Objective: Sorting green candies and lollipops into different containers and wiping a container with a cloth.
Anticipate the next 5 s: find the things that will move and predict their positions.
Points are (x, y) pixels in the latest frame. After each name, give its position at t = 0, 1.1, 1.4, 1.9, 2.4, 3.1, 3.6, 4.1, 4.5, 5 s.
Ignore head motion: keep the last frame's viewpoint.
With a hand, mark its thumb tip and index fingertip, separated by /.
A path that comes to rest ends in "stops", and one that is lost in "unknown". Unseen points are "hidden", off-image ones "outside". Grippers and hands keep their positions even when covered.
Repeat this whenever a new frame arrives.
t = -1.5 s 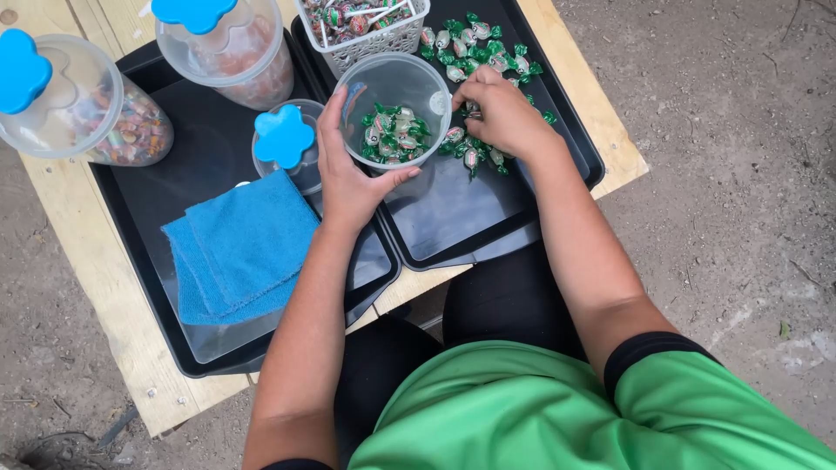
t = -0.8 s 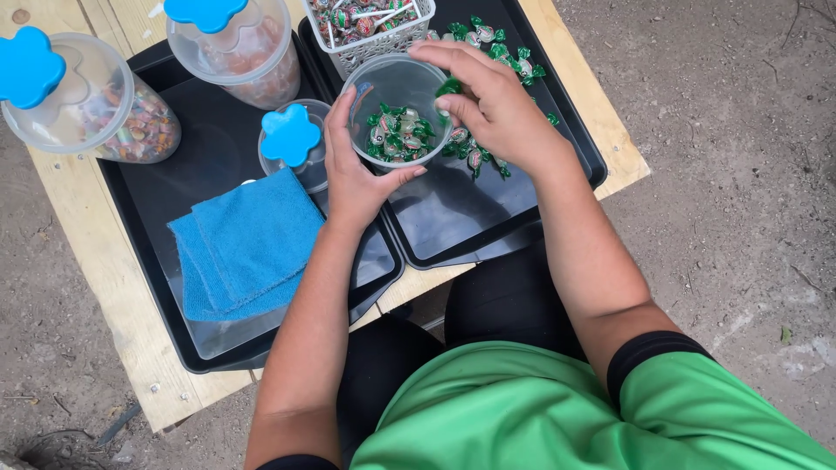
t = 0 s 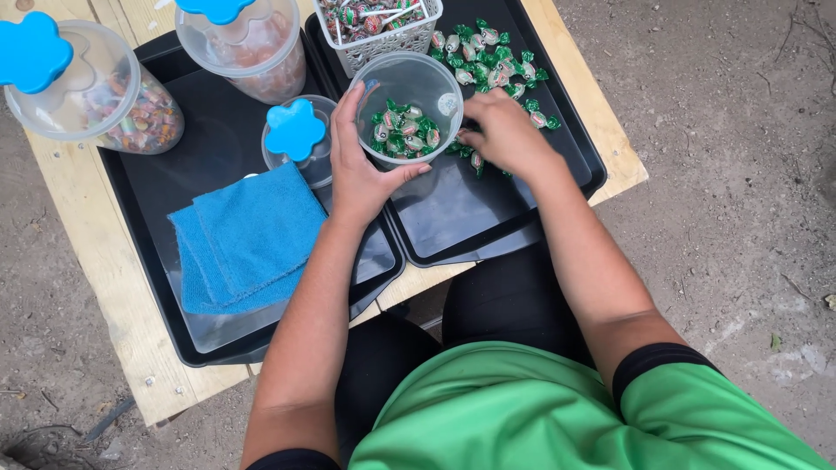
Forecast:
green wrapped candy: hidden (481, 159) (482, 127) hidden hidden hidden hidden hidden hidden hidden
green wrapped candy: hidden hidden (468, 142) (468, 142) (473, 138) (480, 133) (501, 109) hidden hidden hidden
green wrapped candy: hidden hidden hidden hidden hidden hidden hidden (497, 147) (498, 154) (411, 105)
right hand: (464, 138)/(456, 118) (479, 167)/(475, 153) (476, 133)/(488, 125) (478, 159)/(464, 134) (462, 102)/(451, 92) (482, 140)/(484, 131) (496, 116)/(495, 105) (499, 160)/(495, 141) (497, 164)/(496, 152) (478, 100)/(475, 77)

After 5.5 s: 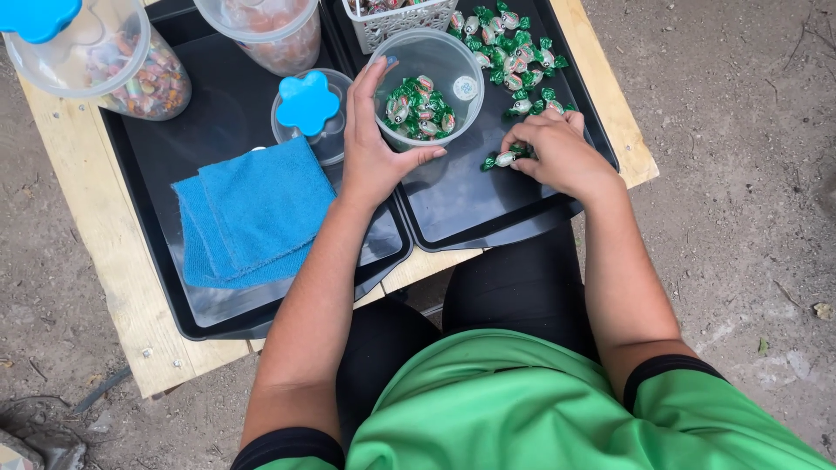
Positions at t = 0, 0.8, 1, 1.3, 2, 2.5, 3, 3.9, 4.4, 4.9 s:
clear plastic container: (425, 90) (426, 91) (427, 90) (426, 90) (428, 91) (425, 92) (426, 93) (432, 94) (434, 98) (438, 100)
green wrapped candy: hidden (528, 153) (525, 143) (498, 86) hidden hidden hidden hidden hidden hidden
green wrapped candy: (521, 107) (521, 107) (521, 107) (521, 107) (511, 121) hidden hidden hidden hidden hidden
green wrapped candy: hidden hidden hidden hidden hidden hidden hidden (550, 110) (550, 110) (504, 80)
right hand: (516, 167)/(507, 157) (539, 164)/(521, 150) (530, 157)/(518, 147) (518, 89)/(529, 78) (510, 131)/(513, 120) (518, 59)/(518, 54) (518, 139)/(520, 128) (535, 134)/(545, 128) (559, 100)/(551, 76) (518, 89)/(517, 71)

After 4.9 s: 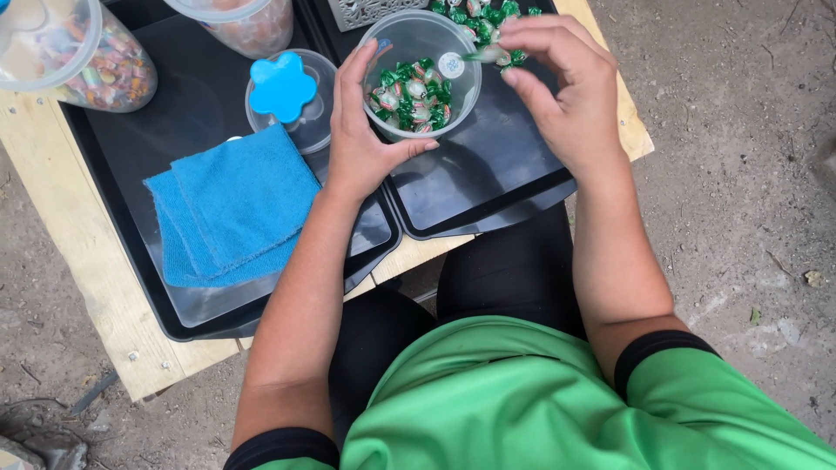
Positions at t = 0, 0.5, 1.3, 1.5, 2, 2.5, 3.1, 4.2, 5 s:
right hand: (504, 63)/(502, 44) (498, 79)/(500, 71) (502, 77)/(490, 61) (502, 80)/(493, 73) (512, 34)/(493, 10) (486, 17)/(497, 8) (488, 47)/(482, 26) (442, 55)/(447, 9) (470, 103)/(474, 42)

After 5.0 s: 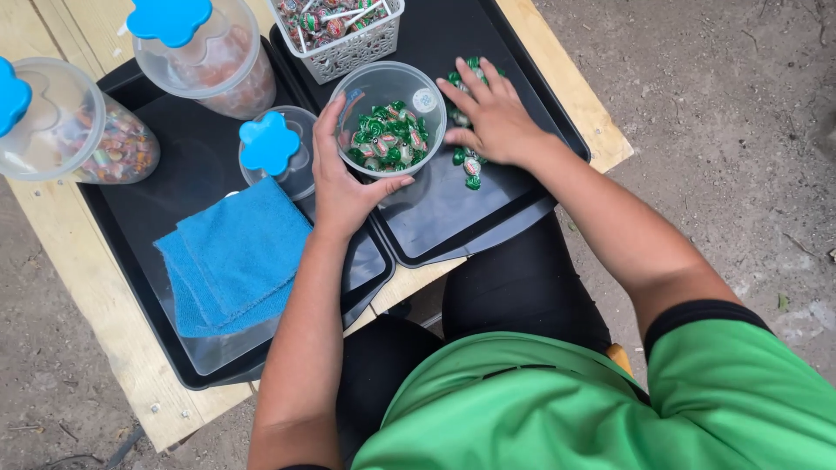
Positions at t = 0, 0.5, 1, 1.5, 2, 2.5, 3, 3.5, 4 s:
clear plastic container: (387, 123) (386, 124) (397, 132) (395, 134) (404, 134) (401, 135) stops
left hand: (409, 175)/(342, 100) (408, 177)/(340, 100) (415, 185)/(343, 102) (417, 192)/(326, 99) (424, 186)/(345, 106) (422, 189)/(344, 105) stops
right hand: (442, 138)/(440, 82) (494, 166)/(473, 107) (510, 164)/(509, 155) (490, 92)/(474, 84) (469, 149)/(478, 142) (466, 124)/(472, 117) (469, 155)/(461, 136) (447, 118)/(424, 112) (455, 175)/(462, 164)

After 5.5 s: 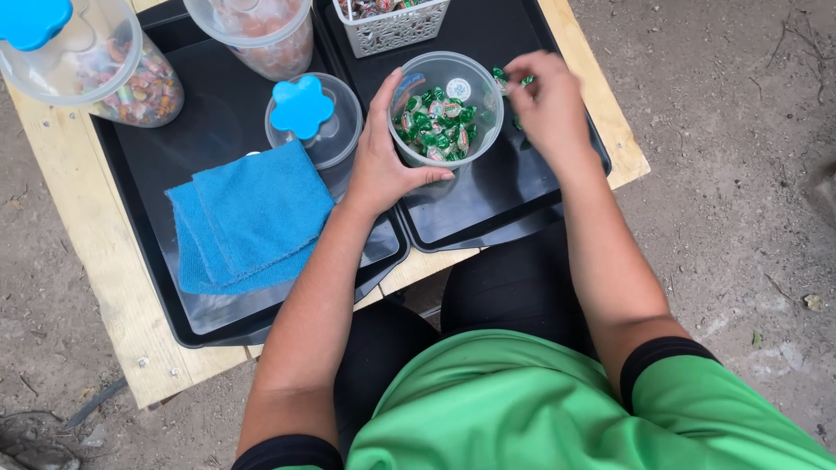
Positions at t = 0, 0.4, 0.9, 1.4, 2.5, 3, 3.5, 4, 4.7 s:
green wrapped candy: hidden hidden hidden hidden (508, 120) (509, 116) (504, 95) hidden hidden
green wrapped candy: hidden hidden hidden hidden hidden hidden hidden (534, 136) (459, 83)
left hand: (454, 174)/(394, 73) (453, 175)/(393, 73) (454, 174)/(394, 73) (454, 173)/(396, 72) (455, 173)/(396, 71) (455, 175)/(392, 66) (450, 177)/(391, 77) (452, 177)/(393, 75) (447, 157)/(383, 70)
right hand: (514, 87)/(506, 71) (508, 114)/(505, 108) (496, 89)/(496, 77) (532, 70)/(525, 63) (536, 69)/(531, 57) (508, 130)/(508, 103) (513, 89)/(518, 92) (536, 121)/(543, 92) (489, 84)/(497, 66)

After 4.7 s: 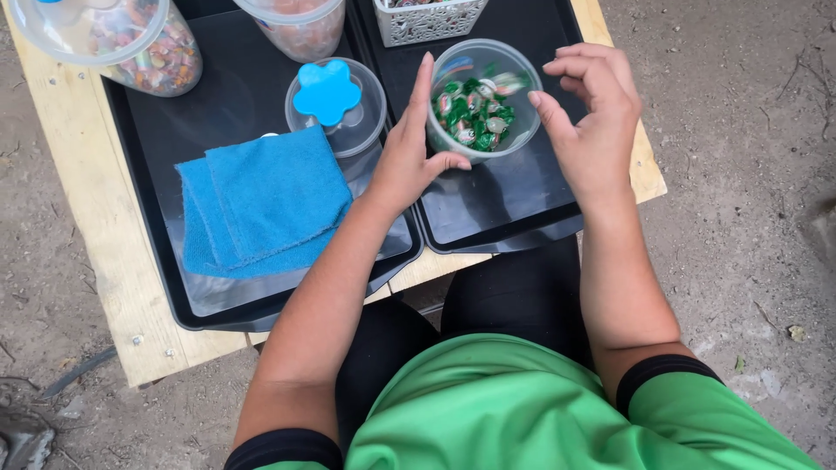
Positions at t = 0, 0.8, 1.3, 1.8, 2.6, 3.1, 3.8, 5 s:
clear plastic container: (481, 102) (523, 76) stops
blue cloth: (260, 204) (244, 207) (361, 154) (453, 80) (391, 111) (385, 115) (394, 116) (426, 97)
clear lid with blue flower knob: (333, 103) (333, 103) (333, 103) (365, 95) (360, 104) (353, 84) (329, 50) (367, 90)
left hand: (476, 158)/(426, 61) (339, 133)/(321, 125) (346, 131)/(347, 114) (352, 87)/(331, 37) (335, 95)/(351, 62) (308, 81)/(346, 54) (299, 97)/(304, 46) (330, 119)/(359, 91)
right hand: (535, 88)/(548, 71) (443, 132)/(431, 128) (368, 190)/(355, 128) (441, 111)/(461, 107) (395, 166)/(368, 122) (376, 160)/(383, 134) (388, 139)/(384, 95) (402, 130)/(407, 93)

